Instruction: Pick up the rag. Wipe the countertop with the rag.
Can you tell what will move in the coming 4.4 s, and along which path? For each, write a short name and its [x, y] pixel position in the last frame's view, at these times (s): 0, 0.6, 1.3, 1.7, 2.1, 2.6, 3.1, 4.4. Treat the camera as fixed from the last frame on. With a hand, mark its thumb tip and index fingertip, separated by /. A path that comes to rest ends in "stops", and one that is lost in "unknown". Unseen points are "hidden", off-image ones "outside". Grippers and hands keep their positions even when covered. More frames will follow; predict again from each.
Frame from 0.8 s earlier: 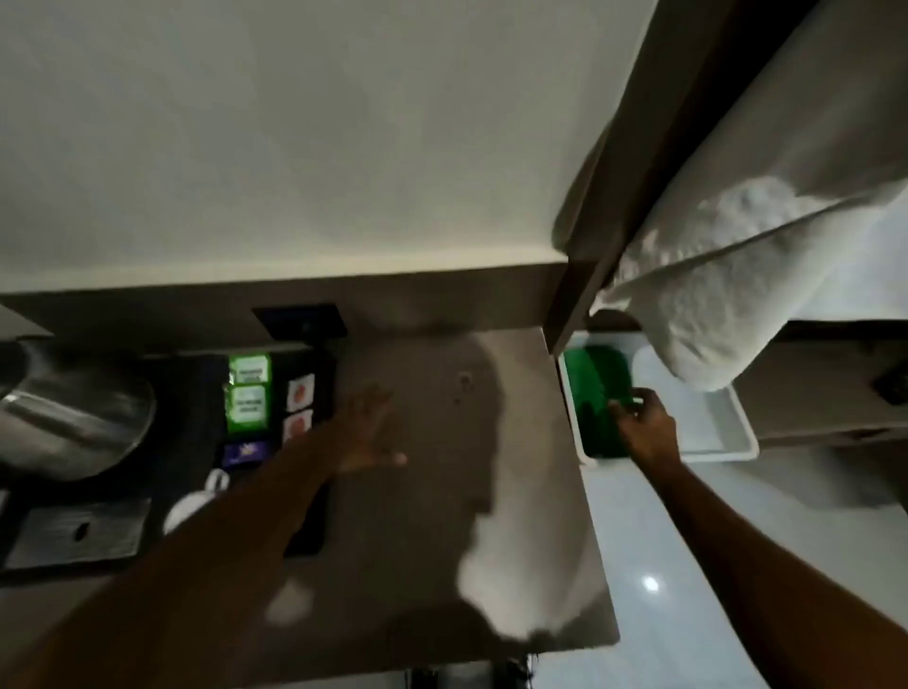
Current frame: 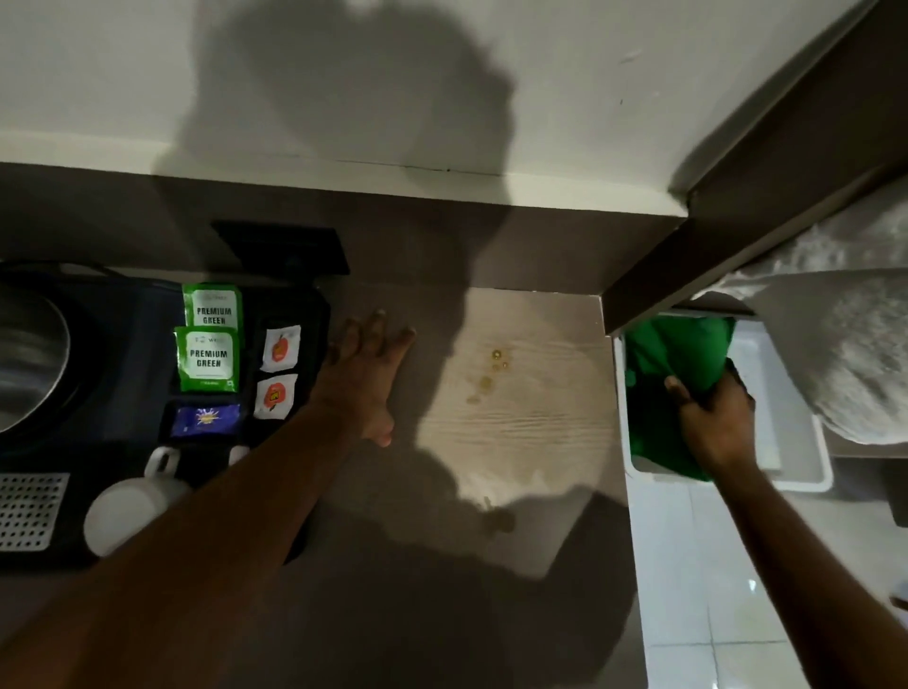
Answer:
green rag: [672, 386] [533, 348] [541, 361] [543, 388] [551, 432] [477, 572] [570, 556] [444, 670]
left hand: [385, 442]/[408, 325] [387, 427]/[408, 353] [391, 455]/[376, 365] [367, 507]/[381, 381] [361, 508]/[382, 395] [351, 543]/[363, 492] [305, 655]/[318, 552] [301, 658]/[314, 563]
right hand: [665, 380]/[692, 366] [473, 356]/[479, 313] [506, 364]/[513, 329] [512, 392]/[513, 354] [512, 428]/[522, 388] [437, 596]/[429, 541] [516, 554]/[521, 504] outside/[391, 635]

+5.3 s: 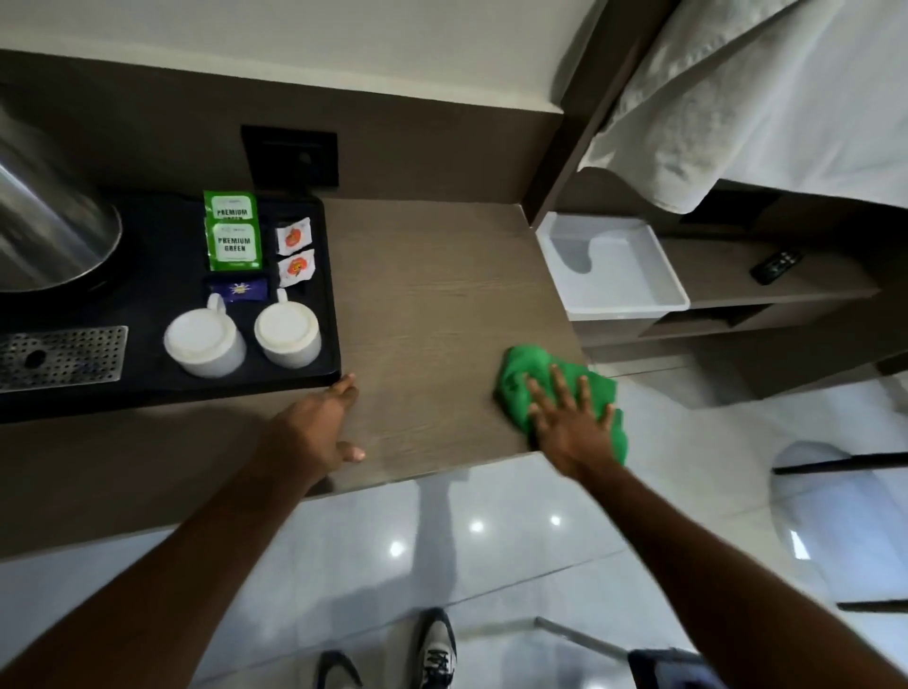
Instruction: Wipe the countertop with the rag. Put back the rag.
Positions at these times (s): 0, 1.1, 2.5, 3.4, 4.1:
green rag: [559, 398] [506, 336] [525, 380] [611, 370] [577, 267]
left hand: [362, 453]/[355, 379] [370, 346]/[396, 264] [382, 374]/[389, 318] [475, 333]/[453, 306] [514, 337]/[482, 311]
right hand: [531, 406]/[528, 375] [475, 344]/[473, 312] [491, 401]/[484, 370] [629, 363]/[611, 351] [589, 250]/[596, 256]

